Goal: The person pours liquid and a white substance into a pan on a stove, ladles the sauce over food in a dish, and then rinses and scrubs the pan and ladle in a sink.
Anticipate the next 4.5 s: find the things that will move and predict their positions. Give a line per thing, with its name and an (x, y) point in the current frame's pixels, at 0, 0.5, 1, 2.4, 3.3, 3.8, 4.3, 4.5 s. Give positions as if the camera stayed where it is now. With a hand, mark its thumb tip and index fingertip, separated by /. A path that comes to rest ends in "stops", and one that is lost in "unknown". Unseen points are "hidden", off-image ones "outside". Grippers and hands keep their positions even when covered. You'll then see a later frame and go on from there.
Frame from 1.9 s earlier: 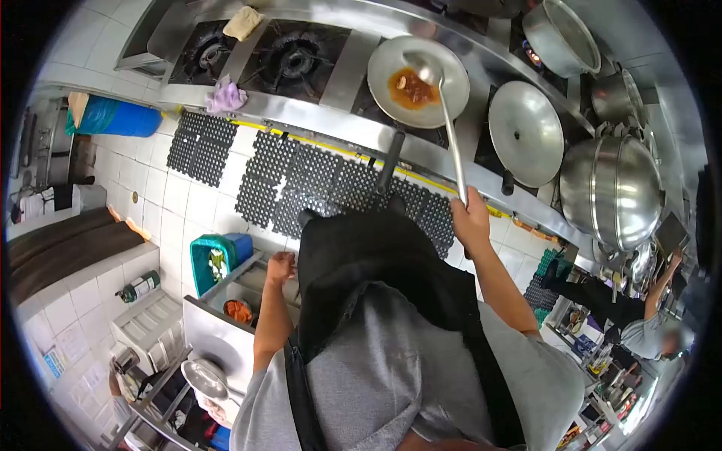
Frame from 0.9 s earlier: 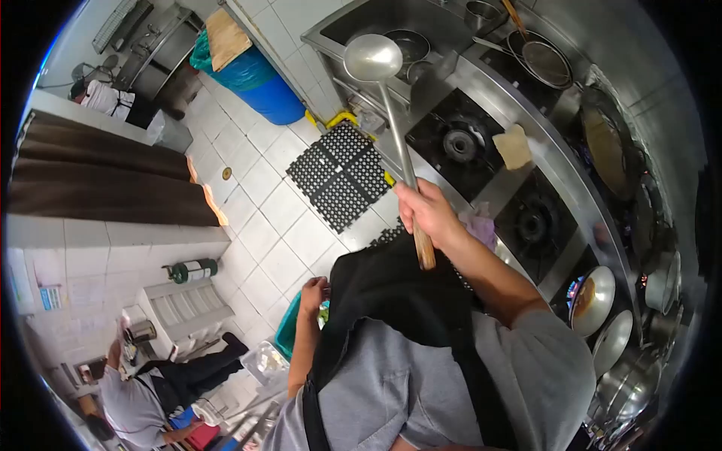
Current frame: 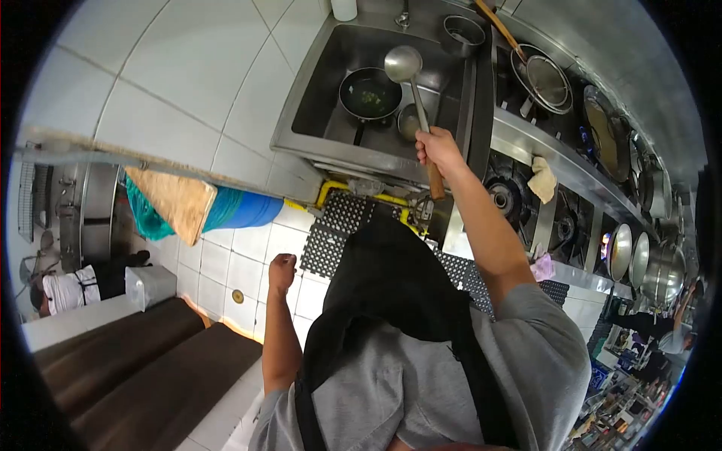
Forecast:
long steel ladle with wooden handle: (419, 104) (409, 56) (396, 68) (302, 56) (284, 69) (268, 65) (278, 59) (292, 60)
left hand: (293, 256)/(293, 258) (306, 223)/(303, 226) (297, 222)/(297, 226) (268, 285)/(269, 285) (266, 293)/(268, 292) (265, 296)/(267, 295) (266, 295)/(268, 294) (269, 289)/(270, 288)
right hand: (417, 132)/(419, 139) (409, 74)/(409, 81) (395, 96)/(399, 104) (284, 87)/(290, 81) (266, 112)/(270, 107) (252, 105)/(259, 101) (254, 100)/(258, 96) (263, 105)/(269, 100)

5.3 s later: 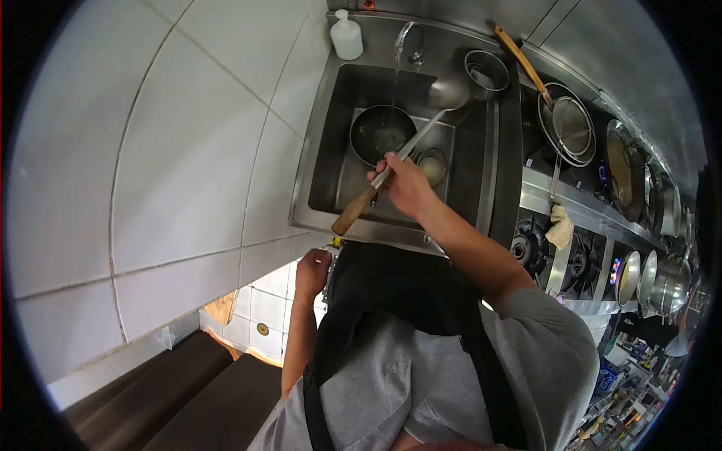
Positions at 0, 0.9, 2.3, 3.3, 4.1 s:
long steel ladle with wooden handle: (415, 140) (379, 88) (430, 211) (488, 332) (556, 407)
left hand: (329, 253)/(325, 255) (347, 191)/(341, 189) (391, 61)/(417, 54) (433, 196)/(421, 178) (579, 367)/(581, 359)
right hand: (391, 154)/(386, 158) (389, 69)/(383, 71) (432, 271)/(442, 274) (455, 388)/(454, 383) (540, 416)/(536, 415)

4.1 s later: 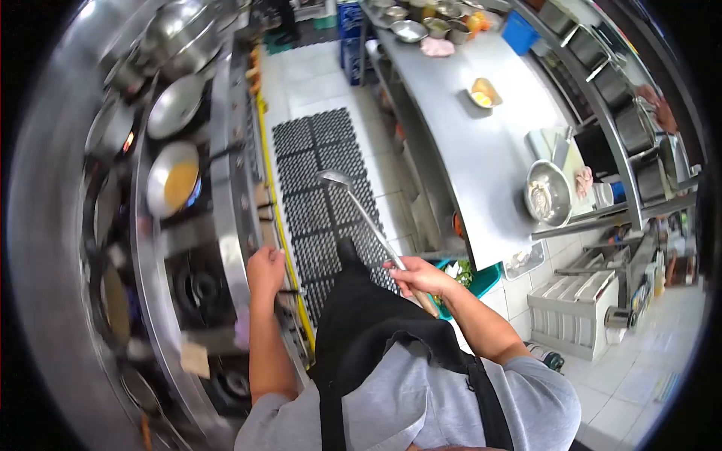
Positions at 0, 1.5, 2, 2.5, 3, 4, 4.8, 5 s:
long steel ladle with wooden handle: (370, 225) (413, 40) (344, 20) (236, 68) (186, 99) (167, 102) stops
small steel bowl of white substance: (408, 32) (395, 23) (300, 6) (189, 89) (146, 141) (135, 156) (142, 164) (141, 164)
left hand: (279, 248)/(271, 248) (389, 31)/(387, 31) (298, 23)/(297, 22) (197, 103)/(192, 105) (157, 150)/(154, 154) (146, 159)/(144, 166) (153, 170)/(152, 174) (152, 168)/(151, 174)
right hand: (391, 270)/(392, 275) (411, 51)/(418, 57) (366, 37)/(373, 37) (260, 69)/(265, 76) (219, 85)/(222, 84) (196, 77)/(200, 79) (190, 85)/(196, 87) (194, 89)/(198, 91)

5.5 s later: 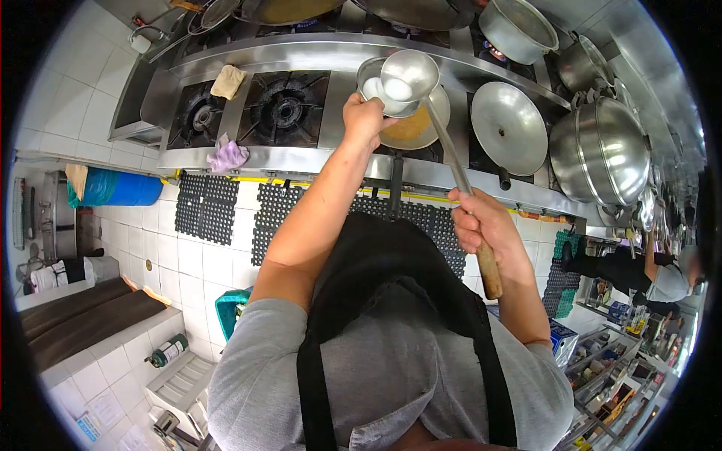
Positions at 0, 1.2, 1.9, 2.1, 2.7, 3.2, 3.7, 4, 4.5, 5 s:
long steel ladle with wooden handle: (449, 152) (426, 152) (428, 158) (428, 151) (419, 153) (424, 149) (428, 156) (423, 147) (430, 153) (425, 155)
small steel bowl of white substance: (384, 88) (287, 167) (299, 173) (302, 173) (298, 175) (299, 176) (298, 175) (300, 176) (299, 174) (301, 160)
left hand: (382, 103)/(378, 97) (277, 196)/(276, 184) (286, 200)/(289, 190) (288, 199)/(290, 188) (288, 199)/(289, 189) (287, 200)/(288, 190) (289, 200)/(289, 189) (289, 199)/(290, 188) (290, 196)/(289, 187) (295, 181)/(295, 175)
right hand: (463, 194)/(454, 199) (429, 182)/(435, 192) (431, 186)/(437, 196) (428, 178)/(431, 189) (420, 177)/(423, 186) (420, 172)/(424, 181) (424, 184)/(430, 193) (421, 173)/(427, 184) (428, 178)/(433, 188) (423, 179)/(429, 190)

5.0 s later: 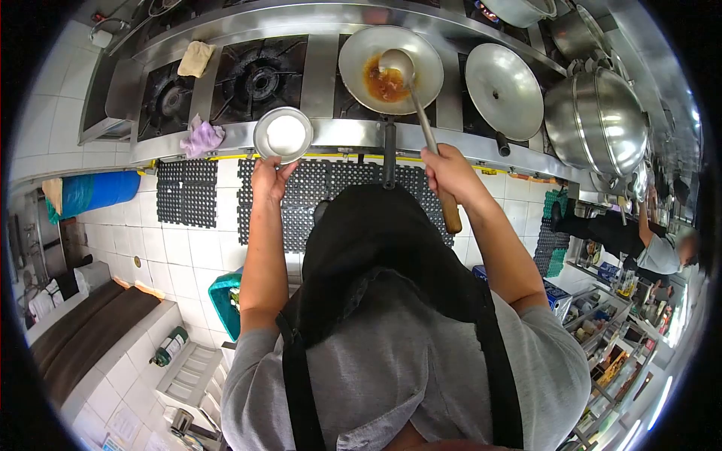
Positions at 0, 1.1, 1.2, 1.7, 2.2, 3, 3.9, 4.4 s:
long steel ladle with wooden handle: (424, 122) (461, 107) (447, 116) (452, 103) (467, 118) (449, 105) (445, 108) (434, 109)
small steel bowl of white substance: (283, 134) (385, 342) (406, 352) (457, 372) (468, 379) stops
left hand: (278, 157)/(277, 150) (409, 343)/(395, 342) (425, 351)/(414, 351) (467, 366)/(458, 367) (454, 355)/(453, 364) (330, 160)/(337, 161) (341, 144)/(345, 141) (396, 141)/(402, 157)
right hand: (423, 148)/(430, 160) (473, 125)/(472, 123) (467, 124)/(460, 122) (461, 104)/(458, 110) (474, 142)/(478, 143) (472, 147)/(462, 143) (460, 148)/(460, 142) (453, 145)/(448, 143)

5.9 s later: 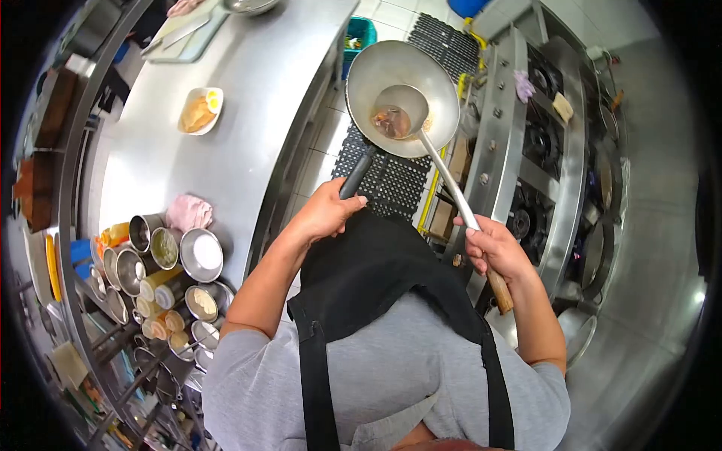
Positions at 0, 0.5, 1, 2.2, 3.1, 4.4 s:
long steel ladle with wooden handle: (447, 178) (353, 106) (316, 65) (270, 56) (262, 76) (274, 74)
silver pan with black handle: (402, 100) (286, 83) (230, 71) (203, 105) (197, 113) (203, 107)
left hand: (365, 200)/(356, 202) (286, 190)/(281, 198) (274, 154)/(273, 163) (277, 164)/(277, 174) (266, 175)/(270, 185) (266, 174)/(267, 184)
right hand: (469, 230)/(456, 224) (394, 161)/(386, 155) (368, 82)/(358, 71) (338, 51)/(326, 46) (315, 67)/(312, 82) (347, 50)/(316, 43)

